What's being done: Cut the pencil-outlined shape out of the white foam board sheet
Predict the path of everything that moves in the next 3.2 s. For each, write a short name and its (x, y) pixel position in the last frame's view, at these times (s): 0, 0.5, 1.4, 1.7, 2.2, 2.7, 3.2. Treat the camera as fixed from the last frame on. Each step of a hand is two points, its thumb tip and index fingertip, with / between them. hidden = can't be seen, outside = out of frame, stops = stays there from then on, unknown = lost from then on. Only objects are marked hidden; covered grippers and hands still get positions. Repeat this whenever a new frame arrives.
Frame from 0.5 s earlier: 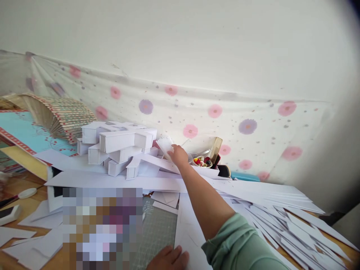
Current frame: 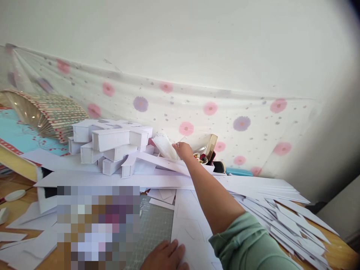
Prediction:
translucent hot glue stick: hidden (188, 148) (201, 237) (204, 250) outside (200, 261) (194, 252)
right hand: (172, 146)/(176, 149) (200, 143)/(195, 147) (230, 253)/(225, 250) outside (242, 255)/(235, 256) outside outside

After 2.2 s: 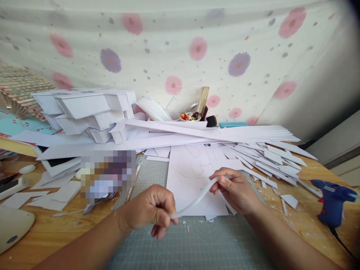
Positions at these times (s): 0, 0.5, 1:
translucent hot glue stick: (197, 201) (187, 189) (184, 185)
left hand: (171, 218)/(168, 221) (168, 179)/(172, 181) (166, 177)/(174, 175)
right hand: (217, 178)/(212, 180) (210, 201)/(199, 197) (208, 211)/(191, 198)

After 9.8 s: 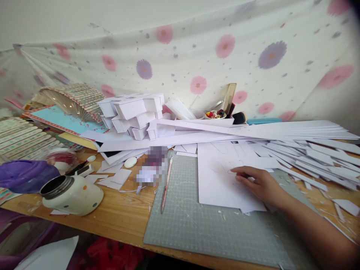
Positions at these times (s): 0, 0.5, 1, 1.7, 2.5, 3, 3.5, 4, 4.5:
black utility knife: hidden (255, 156) (279, 164) (284, 172) (285, 187) (286, 195) (294, 205) (331, 223) (329, 201)
right hand: (235, 176)/(231, 173) (255, 173)/(238, 165) (250, 163)/(245, 162) (246, 172)/(246, 170) (243, 181)/(242, 178) (242, 185)/(242, 183) (250, 193)/(248, 189) (274, 204)/(270, 201) (283, 190)/(279, 190)

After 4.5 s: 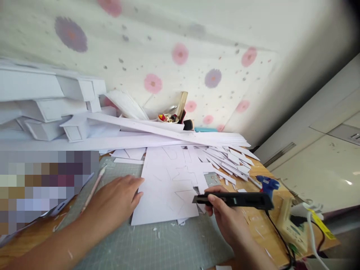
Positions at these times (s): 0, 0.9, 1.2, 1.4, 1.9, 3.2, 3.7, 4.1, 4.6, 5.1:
white foam board sheet with pencil outlines: (169, 182) (178, 185) (171, 197) (166, 184) (161, 178) (162, 182) (159, 187) stops
black utility knife: (235, 200) (239, 186) (237, 183) (229, 171) (233, 182) (234, 210) (231, 211) (228, 212) (229, 212) (244, 218)
left hand: (140, 193)/(144, 185) (164, 220)/(160, 215) (160, 267)/(171, 246) (163, 227)/(165, 223) (160, 214)/(162, 212) (157, 236)/(160, 234) (137, 229)/(143, 228) (6, 234)/(27, 217) (17, 234)/(36, 214) (140, 254)/(152, 243)
right hand: (210, 195)/(208, 195) (216, 177)/(215, 179) (215, 173)/(216, 175) (209, 163)/(210, 165) (208, 178)/(208, 178) (202, 208)/(201, 205) unknown

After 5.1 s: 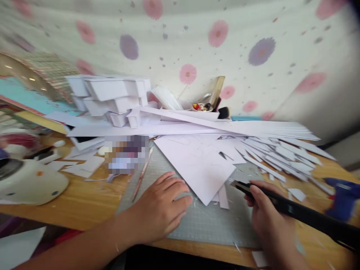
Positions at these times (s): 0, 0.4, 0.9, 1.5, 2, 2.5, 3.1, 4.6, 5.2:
white foam board sheet with pencil outlines: (196, 161) (194, 158) (194, 157) (193, 155) (191, 156) stops
black utility knife: (295, 211) (313, 193) (271, 169) (273, 172) (271, 178) (260, 177) (254, 187) (248, 201) (255, 216)
left hand: (182, 207)/(192, 203) (202, 202)/(212, 189) (189, 187)/(205, 182) (204, 185)/(216, 185) (209, 212)/(216, 187) (206, 222)/(215, 188) (207, 213)/(216, 189) (205, 209)/(215, 189) (206, 207)/(216, 189)
right hand: (251, 185)/(251, 183) (257, 172)/(255, 167) (243, 158)/(241, 157) (244, 161)/(242, 159) (238, 163)/(238, 161) (229, 168)/(233, 163) (225, 171)/(230, 167) (227, 180)/(227, 177) (230, 190)/(231, 188)

